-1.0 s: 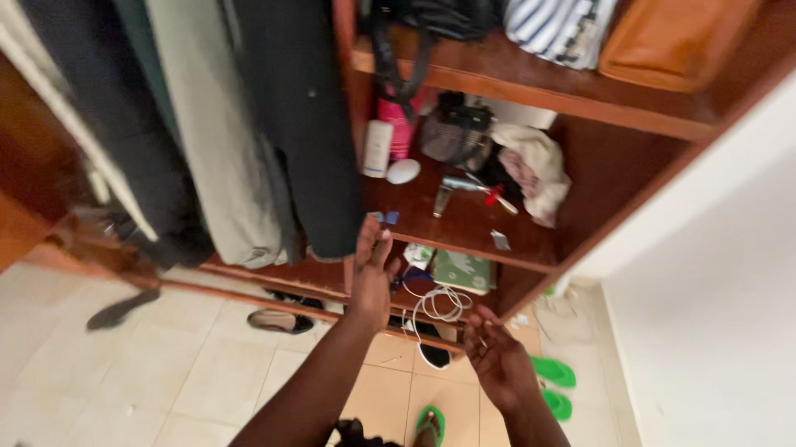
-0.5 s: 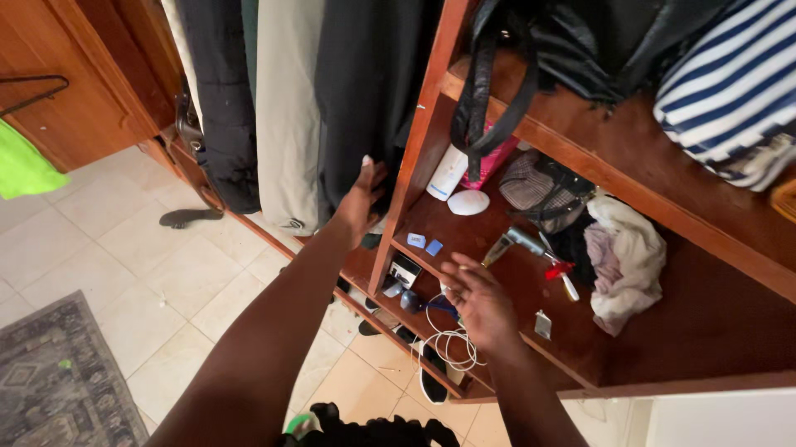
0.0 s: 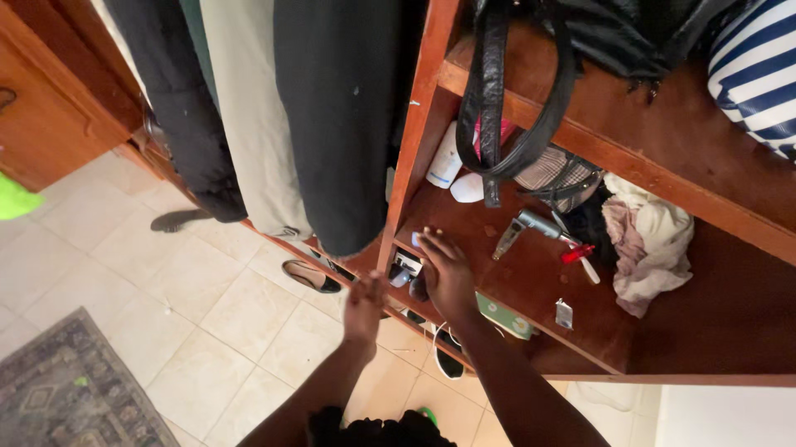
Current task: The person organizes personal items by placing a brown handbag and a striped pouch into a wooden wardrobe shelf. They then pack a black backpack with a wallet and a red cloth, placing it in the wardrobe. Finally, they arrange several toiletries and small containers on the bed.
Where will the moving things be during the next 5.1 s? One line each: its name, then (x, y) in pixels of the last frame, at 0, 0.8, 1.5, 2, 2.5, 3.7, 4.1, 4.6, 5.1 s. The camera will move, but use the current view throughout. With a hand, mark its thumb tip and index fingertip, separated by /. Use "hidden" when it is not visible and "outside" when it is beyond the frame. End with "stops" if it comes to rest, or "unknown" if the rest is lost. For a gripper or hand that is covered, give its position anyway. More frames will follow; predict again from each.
small pale blue packet: (417, 238) (414, 266) (430, 290) hidden hidden hidden hidden hidden hidden
small blue packet: (439, 282) (443, 271) (442, 303) (534, 322) (608, 369) outside outside hidden hidden
small silver sachet: (563, 314) (563, 314) (563, 314) (576, 304) (613, 334) outside outside hidden hidden
left hand: (373, 277)/(381, 280) (403, 248)/(423, 235) (425, 261)/(445, 263) (511, 291)/(522, 280) (530, 309)/(569, 311) outside outside unknown
right hand: (423, 258)/(418, 236) (447, 273)/(448, 255) (454, 314)/(456, 286) (557, 330)/(570, 297) (623, 349)/(617, 343) outside outside unknown

